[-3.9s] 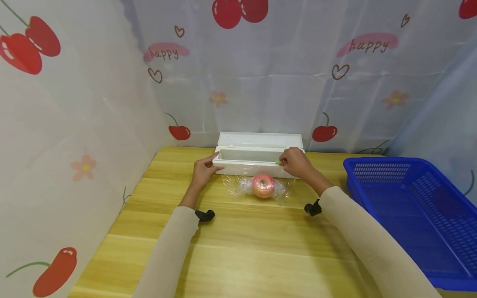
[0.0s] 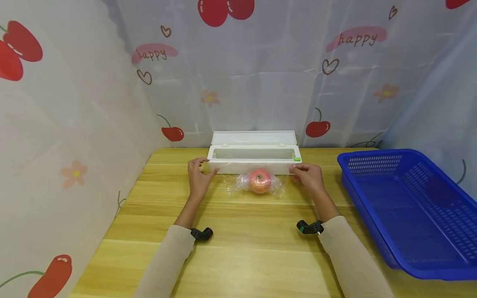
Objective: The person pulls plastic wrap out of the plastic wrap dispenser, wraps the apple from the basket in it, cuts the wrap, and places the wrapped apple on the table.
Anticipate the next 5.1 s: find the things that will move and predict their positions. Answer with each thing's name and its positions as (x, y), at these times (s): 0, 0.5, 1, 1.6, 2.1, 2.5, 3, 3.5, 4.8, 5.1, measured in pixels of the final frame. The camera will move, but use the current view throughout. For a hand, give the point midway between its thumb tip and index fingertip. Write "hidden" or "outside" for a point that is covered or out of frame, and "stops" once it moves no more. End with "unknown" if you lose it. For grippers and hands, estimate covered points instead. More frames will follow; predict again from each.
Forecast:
left hand: (216, 165) (225, 170) (225, 176) (222, 178) (222, 181) (222, 183) (221, 181) (221, 169) (260, 176) (259, 177)
right hand: (294, 168) (291, 167) (292, 172) (294, 177) (295, 179) (293, 180) (293, 178) (299, 173) (269, 174) (268, 177)

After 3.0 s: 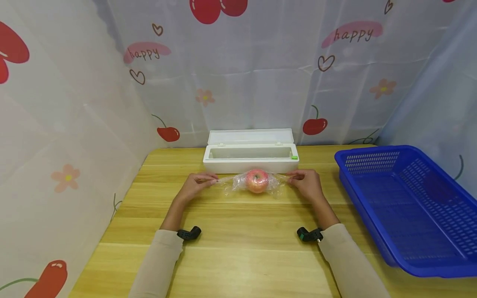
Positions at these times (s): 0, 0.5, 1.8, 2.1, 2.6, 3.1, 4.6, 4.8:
red apple: (257, 180) (257, 180) (257, 181) (257, 181) (257, 182) (257, 180) (258, 169) (258, 166)
clear plastic wrap sheet: (243, 181) (242, 182) (246, 181) (246, 181) (246, 181) (246, 180) (246, 169) (246, 167)
left hand: (218, 182) (217, 169) (256, 175) (256, 176) (255, 178) (255, 178) (254, 167) (254, 165)
right hand: (290, 177) (296, 172) (266, 174) (265, 176) (264, 179) (260, 179) (261, 168) (262, 166)

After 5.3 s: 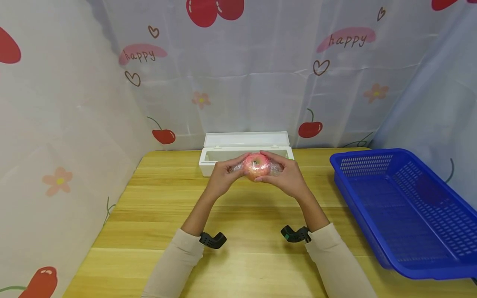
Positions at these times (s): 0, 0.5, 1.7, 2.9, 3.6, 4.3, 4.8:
clear plastic wrap sheet: (245, 167) (246, 165) (249, 163) (246, 165) (256, 164) stops
left hand: (250, 163) (250, 162) (250, 159) (243, 152) stops

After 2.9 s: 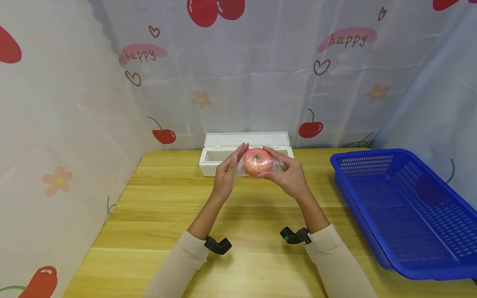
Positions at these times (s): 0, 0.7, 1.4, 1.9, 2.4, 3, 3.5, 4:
clear plastic wrap sheet: (247, 165) (257, 164) stops
left hand: (243, 152) (245, 153) (243, 154) (242, 152) (241, 155) (253, 154) stops

